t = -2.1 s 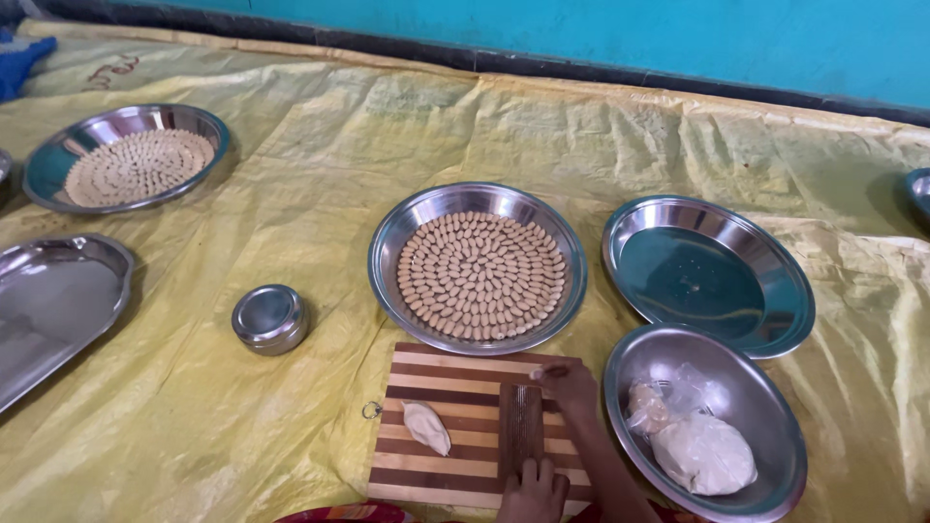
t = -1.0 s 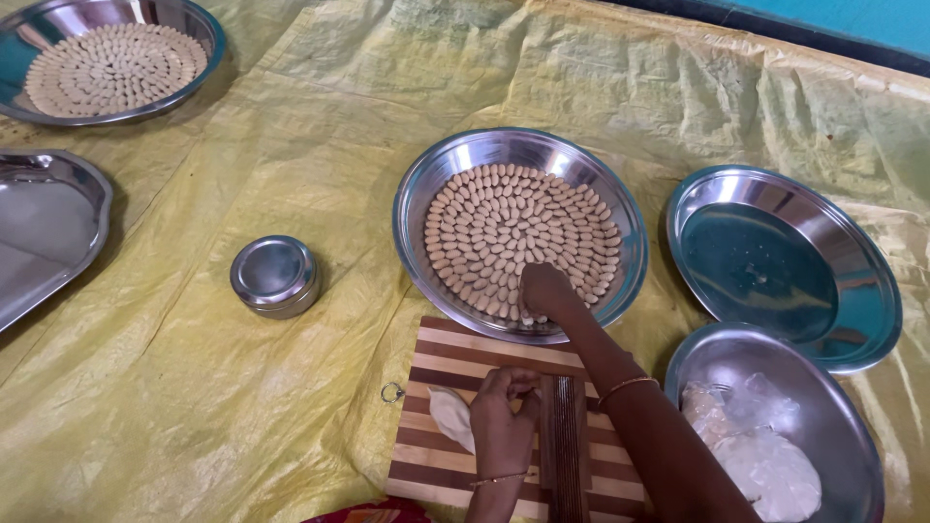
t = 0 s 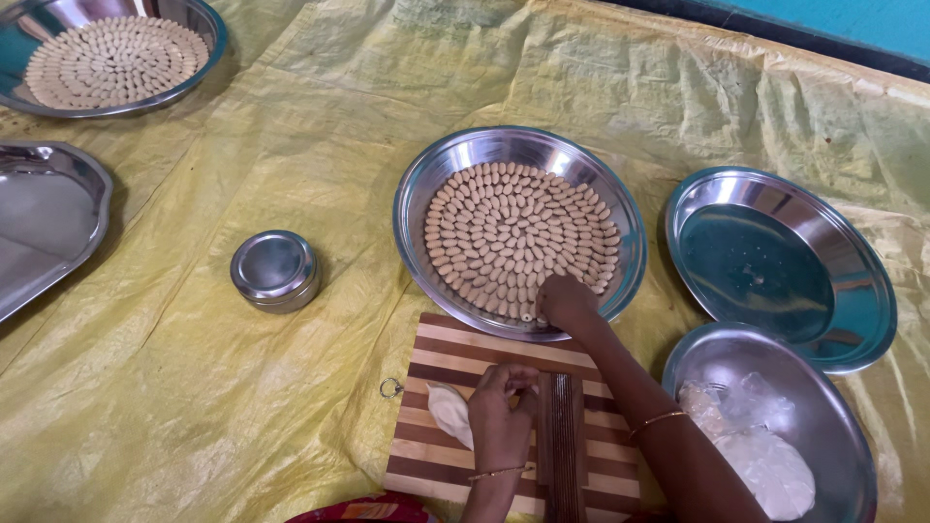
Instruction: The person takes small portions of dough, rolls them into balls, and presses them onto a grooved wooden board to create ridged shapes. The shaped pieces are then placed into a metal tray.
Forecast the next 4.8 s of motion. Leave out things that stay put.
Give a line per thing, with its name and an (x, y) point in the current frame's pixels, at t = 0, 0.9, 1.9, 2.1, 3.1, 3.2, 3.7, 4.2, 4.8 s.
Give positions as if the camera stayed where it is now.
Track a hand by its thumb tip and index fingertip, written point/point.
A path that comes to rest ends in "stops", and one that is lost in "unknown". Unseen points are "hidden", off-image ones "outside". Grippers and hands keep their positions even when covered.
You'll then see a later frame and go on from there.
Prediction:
elongated lump of dough: (450, 413) (450, 413) (450, 413) (450, 413) (473, 420) (469, 415) (465, 402) (510, 415) (557, 512)
left hand: (532, 390)/(533, 373) (533, 389)/(535, 370) (532, 376)/(532, 362) (506, 383)/(499, 358) (441, 395)/(436, 379) (439, 392)/(431, 378) (481, 406)/(447, 379) (496, 401)/(486, 377) (569, 459)/(571, 460)
right hand: (543, 307)/(540, 314) (538, 312)/(529, 313) (655, 361)/(651, 346) (673, 371)/(663, 359) (479, 331)/(480, 318) (492, 336)/(489, 321) (620, 382)/(619, 349) (571, 441)/(570, 410) (567, 462)/(554, 443)

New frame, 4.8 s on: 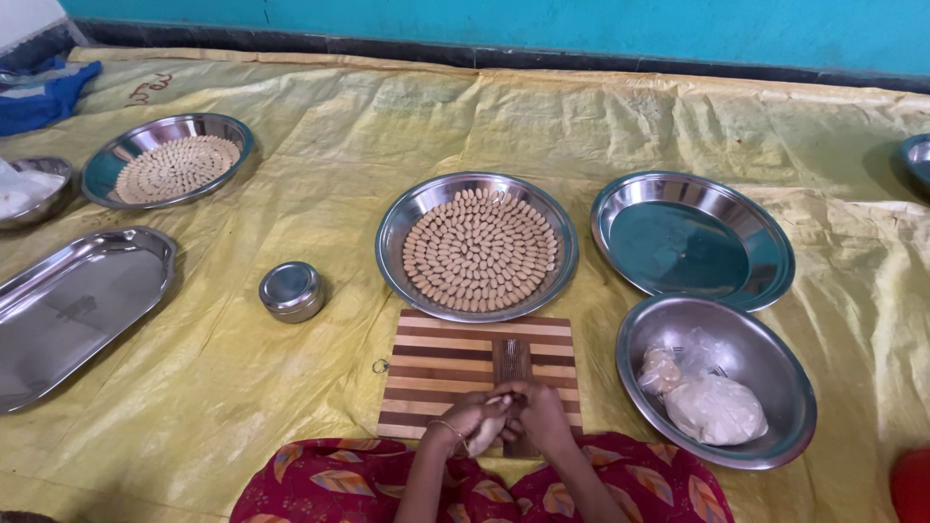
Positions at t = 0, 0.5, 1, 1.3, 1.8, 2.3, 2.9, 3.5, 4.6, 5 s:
elongated lump of dough: (488, 427) (481, 409) (480, 403) (474, 396) (452, 386) (410, 394) stops
small dough piece: hidden hidden hidden hidden (541, 382) (495, 390) hidden hidden hidden hidden
left hand: (508, 400)/(516, 406) (497, 404)/(498, 395) (496, 395)/(497, 393) (495, 396)/(492, 394) (471, 382)/(469, 388) (485, 366)/(475, 349) (413, 351)/(463, 326) stops
right hand: (507, 402)/(496, 390) (509, 400)/(495, 395) (502, 398)/(495, 388) (505, 396)/(498, 395) (543, 385)/(537, 373) (507, 392)/(503, 387) (448, 425)/(445, 385) (470, 407)/(459, 400) (465, 413)/(458, 386) (462, 411)/(456, 400)

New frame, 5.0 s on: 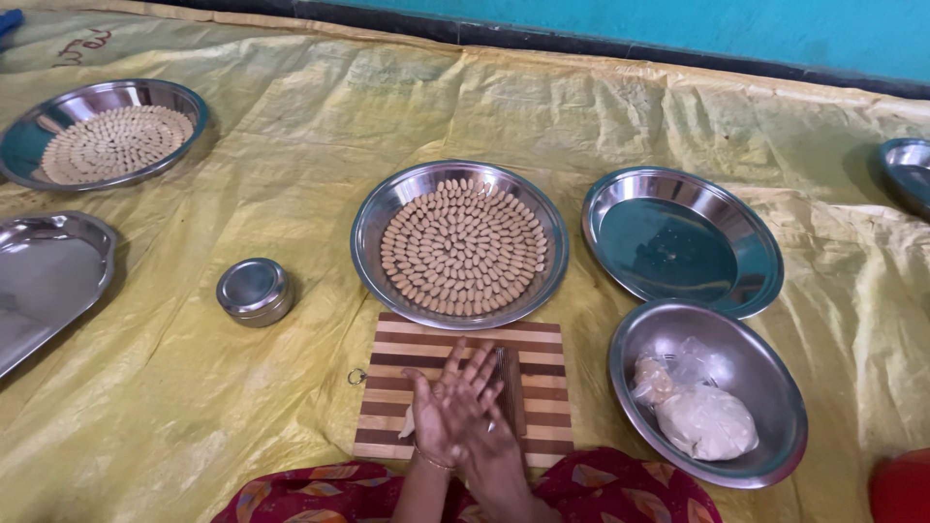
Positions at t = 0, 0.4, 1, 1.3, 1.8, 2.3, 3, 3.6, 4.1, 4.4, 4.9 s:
small dough piece: hidden hidden (449, 404) (447, 402) (449, 404) (452, 405) (469, 405) (536, 366) (533, 374) (530, 375) (510, 381)
left hand: (403, 365)/(464, 335) (396, 366)/(455, 332) (397, 362)/(454, 332) (386, 362)/(446, 328) (402, 361)/(467, 329) (400, 360)/(463, 325) (395, 358)/(461, 324) (523, 402)/(498, 377) (518, 488)/(524, 412) (524, 476)/(531, 412) (519, 469)/(528, 415)
right hand: (460, 430)/(452, 415) (454, 451)/(444, 411) (457, 433)/(449, 401) (454, 434)/(449, 403) (456, 442)/(447, 400) (455, 448)/(456, 397) (477, 422)/(473, 386) (538, 369)/(534, 363) (529, 377)/(531, 366) (531, 376)/(530, 369) (509, 386)/(510, 376)

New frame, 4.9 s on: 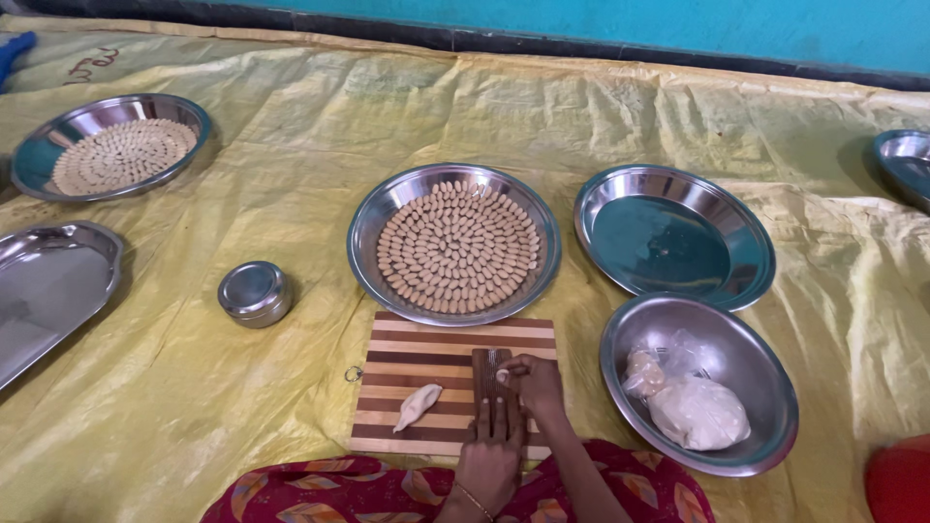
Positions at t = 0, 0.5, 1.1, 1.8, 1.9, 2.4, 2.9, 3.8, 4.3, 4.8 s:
elongated lump of dough: (417, 405) (417, 405) (417, 405) (417, 405) (417, 405) (417, 405) (417, 405) (417, 405) (417, 405) (431, 420)
small dough piece: (503, 375) (496, 383) (496, 355) (495, 354) (496, 350) (530, 326) (532, 263) (524, 256) (538, 263) (538, 263)
left hand: (511, 458)/(519, 405) (509, 462)/(512, 406) (506, 455)/(510, 406) (517, 436)/(519, 404) (515, 454)/(519, 419) (523, 460)/(511, 410) (468, 344)/(469, 336) (459, 341)/(463, 331) (423, 322)/(426, 313) (444, 386)/(437, 369)
right hand: (502, 379)/(504, 369) (498, 383)/(502, 369) (498, 343)/(511, 342) (502, 349)/(501, 347) (504, 344)/(503, 342) (541, 322)/(536, 319) (531, 260)/(529, 257) (528, 253)/(519, 247) (466, 407)/(461, 390) (451, 416)/(456, 399)

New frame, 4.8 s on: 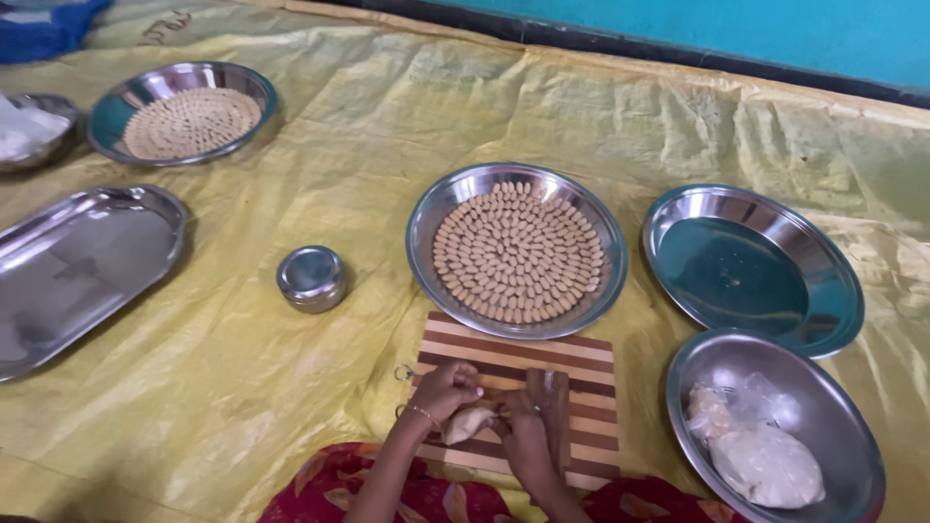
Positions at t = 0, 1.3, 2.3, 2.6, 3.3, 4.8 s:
elongated lump of dough: (468, 424) (481, 415) (488, 383) (475, 376) (448, 362) (448, 362)
small dough piece: hidden hidden (512, 391) (524, 394) hidden outside
left hand: (483, 391)/(477, 372) (498, 412)/(504, 401) (506, 394)/(500, 389) (467, 380)/(476, 362) (527, 428)/(547, 379) (458, 436)/(540, 386)
right hand: (488, 422)/(495, 405) (501, 411)/(499, 392) (510, 394)/(507, 388) (526, 398)/(519, 390) (529, 415)/(542, 385) (523, 466)/(528, 410)

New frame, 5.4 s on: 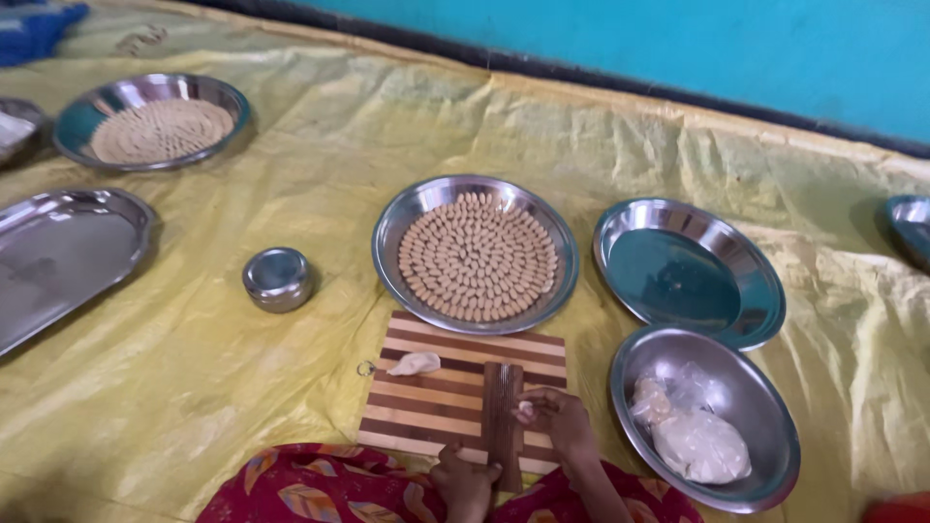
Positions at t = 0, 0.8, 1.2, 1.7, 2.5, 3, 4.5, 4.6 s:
small dough piece: (525, 410) (500, 395) (499, 384) (500, 368) (538, 302) (536, 285) (533, 291) (533, 293)
left hand: (498, 467)/(458, 444) (508, 442)/(502, 452) (503, 444)/(502, 446) (503, 444)/(500, 441) (507, 469)/(463, 433) (499, 454)/(461, 423) (501, 452)/(469, 427) (502, 451)/(468, 427)
right hand: (527, 407)/(520, 396) (497, 402)/(503, 392) (500, 384)/(512, 370) (517, 367)/(509, 355) (544, 302)/(546, 294) (541, 284)/(538, 281) (538, 287)/(531, 287) (540, 288)/(534, 288)

